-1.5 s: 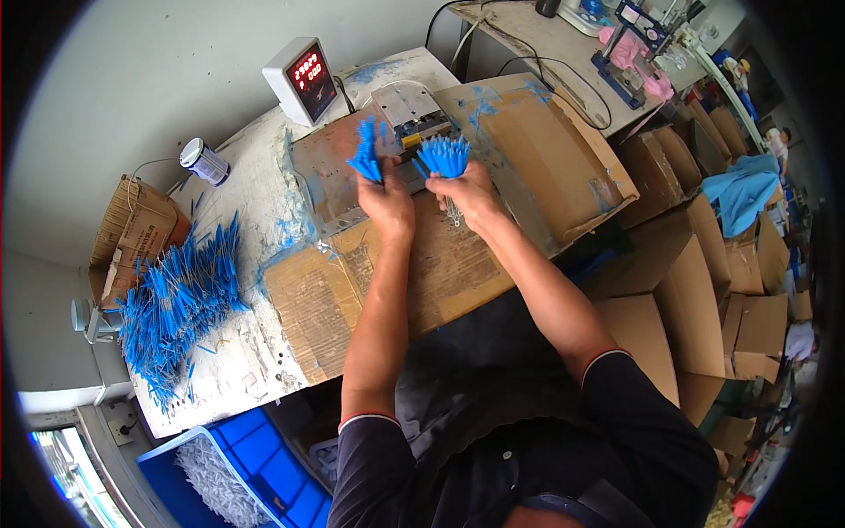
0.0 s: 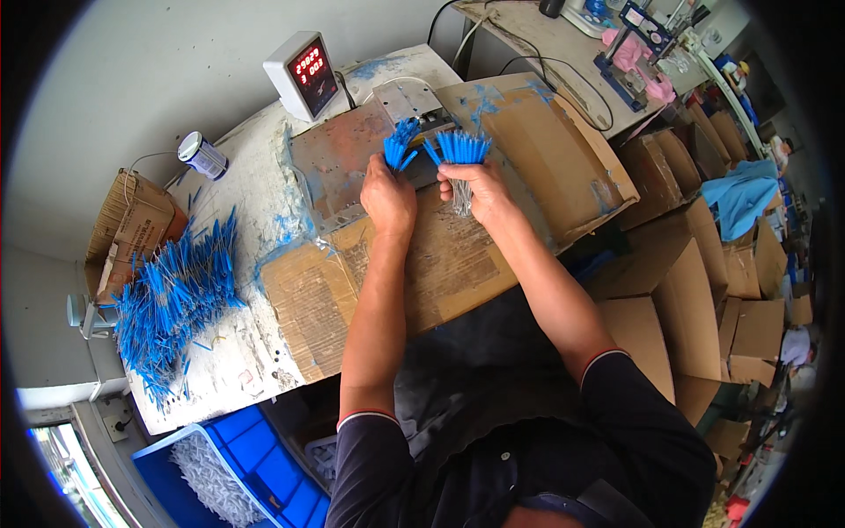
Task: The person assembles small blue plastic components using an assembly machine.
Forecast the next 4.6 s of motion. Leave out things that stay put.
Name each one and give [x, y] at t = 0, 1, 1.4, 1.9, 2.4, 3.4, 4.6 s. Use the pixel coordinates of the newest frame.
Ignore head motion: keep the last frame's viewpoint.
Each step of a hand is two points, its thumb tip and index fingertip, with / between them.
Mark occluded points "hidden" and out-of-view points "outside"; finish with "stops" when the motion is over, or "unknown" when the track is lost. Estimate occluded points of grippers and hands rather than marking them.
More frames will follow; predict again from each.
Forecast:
bunch of blue plastic-tipped pins: [397, 150] [369, 149] [373, 151] [381, 148] [399, 149] [391, 151] [381, 149]
bunch of blue plastic-tipped pins: [462, 160] [465, 154] [460, 151] [458, 154] [462, 159] [446, 167] [458, 151]
left hand: [394, 171]/[387, 161] [387, 155]/[386, 153] [387, 155]/[387, 157] [384, 167]/[376, 161] [393, 169]/[386, 159] [404, 157]/[398, 148] [385, 165]/[375, 163]

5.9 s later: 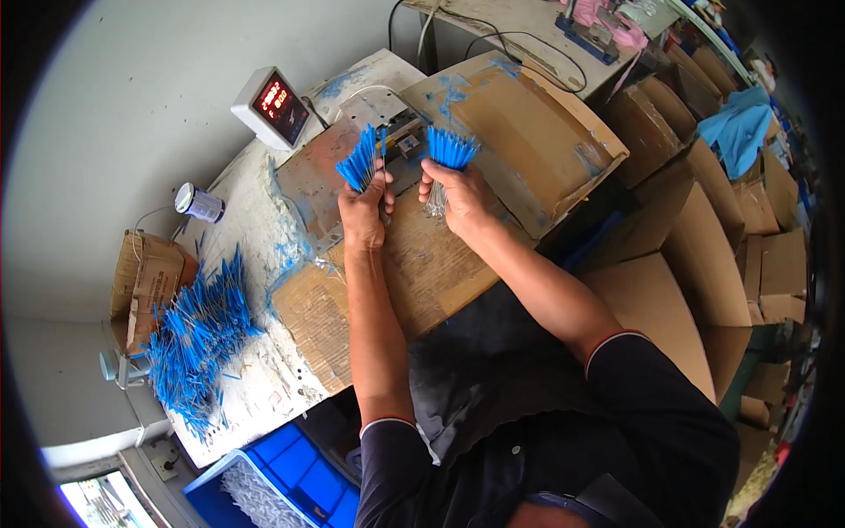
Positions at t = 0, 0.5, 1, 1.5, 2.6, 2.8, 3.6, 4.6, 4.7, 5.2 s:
bunch of blue plastic-tipped pins: [360, 168] [385, 173] [383, 177] [383, 192] [349, 218] [354, 196] [334, 170] [317, 186] [317, 186] [371, 161]
bunch of blue plastic-tipped pins: [448, 160] [452, 152] [455, 152] [441, 156] [443, 168] [438, 168] [440, 154] [431, 144] stops
left hand: [379, 171]/[379, 163] [405, 182]/[404, 175] [404, 188]/[402, 181] [404, 196]/[405, 198] [374, 212]/[373, 207] [377, 193]/[375, 189] [354, 163]/[356, 167] [332, 172]/[337, 176] [332, 173]/[334, 174] [368, 181]/[361, 174]
right hand: [424, 161]/[427, 165] [433, 155]/[433, 158] [435, 156]/[437, 160] [424, 164]/[422, 165] [429, 185]/[430, 183] [427, 186]/[427, 184] [421, 177]/[428, 169] [412, 163]/[419, 157] stops

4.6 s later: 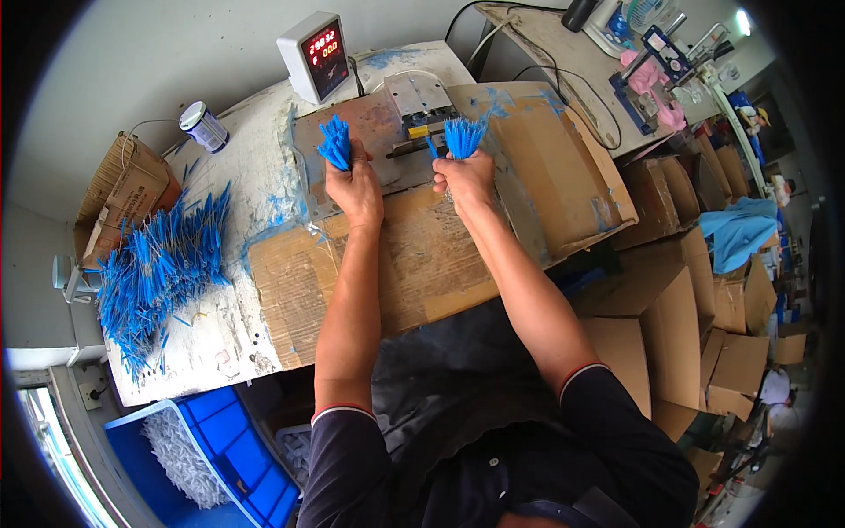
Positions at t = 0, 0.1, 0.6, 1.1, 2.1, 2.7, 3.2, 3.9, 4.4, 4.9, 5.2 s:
bunch of blue plastic-tipped pins: [337, 149] [338, 149] [398, 144] [410, 145] [379, 140] [395, 143] [388, 144] [394, 144] [400, 145] [390, 139] [386, 141]
left hand: [358, 141]/[360, 146] [357, 141]/[358, 143] [388, 162]/[384, 152] [395, 164]/[392, 153] [379, 155]/[370, 150] [387, 164]/[381, 151] [378, 162]/[374, 155] [383, 162]/[379, 152] [387, 162]/[385, 151] [379, 161]/[376, 153] [376, 160]/[373, 152]

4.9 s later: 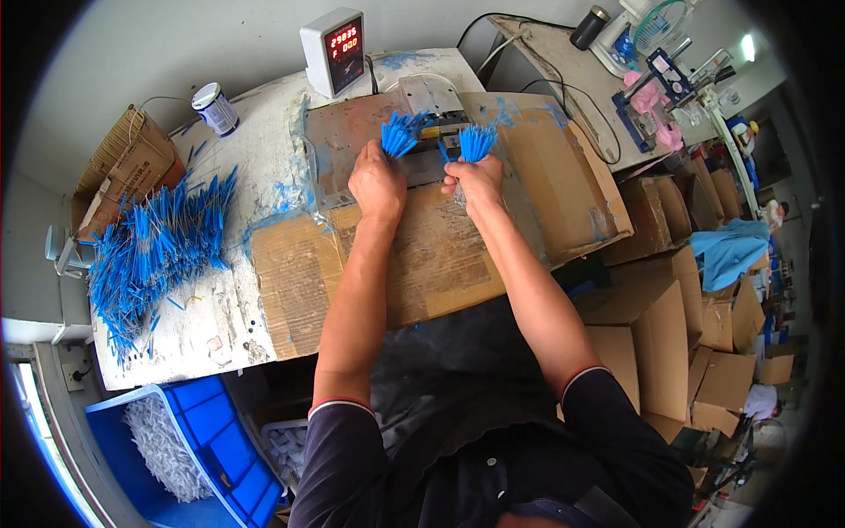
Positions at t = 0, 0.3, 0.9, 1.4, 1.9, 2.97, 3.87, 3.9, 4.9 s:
bunch of blue plastic-tipped pins: [399, 139] [395, 140] [408, 144] [414, 149] [417, 144] [385, 136] [419, 143] [418, 144] [402, 136]
bunch of blue plastic-tipped pins: [474, 153] [471, 148] [471, 157] [469, 161] [452, 166] [466, 150] [471, 159] [470, 160] [464, 148]
left hand: [386, 159]/[384, 151] [384, 158]/[381, 150] [391, 162]/[389, 150] [397, 160]/[396, 148] [413, 162]/[407, 151] [390, 155]/[383, 149] [399, 162]/[397, 150] [400, 163]/[398, 150] [392, 157]/[386, 148]
right hand: [446, 163]/[458, 162] [441, 158]/[454, 157] [447, 159]/[451, 157] [443, 168]/[452, 164] [429, 175]/[433, 175] [441, 158]/[449, 155] [448, 165]/[456, 163] [449, 166]/[457, 164] [437, 158]/[446, 156]

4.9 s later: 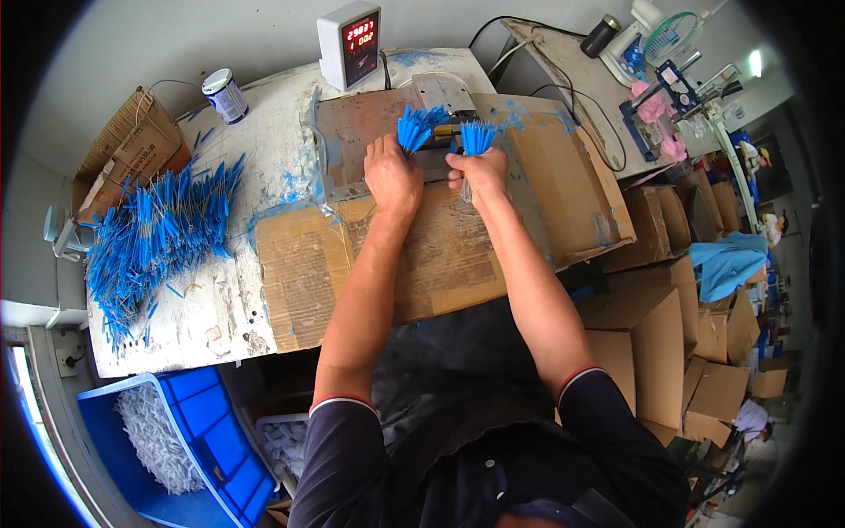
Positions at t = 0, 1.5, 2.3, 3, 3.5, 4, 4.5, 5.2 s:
bunch of blue plastic-tipped pins: [415, 132] [411, 130] [424, 134] [413, 133] [413, 133] [425, 138] [430, 143] [415, 135]
right hand: [448, 156]/[457, 155] [456, 159]/[462, 158] [463, 161]/[469, 159] [461, 166]/[468, 164] [457, 158]/[462, 156] [459, 157]/[465, 156] [461, 167]/[465, 164] [456, 159]/[459, 161]

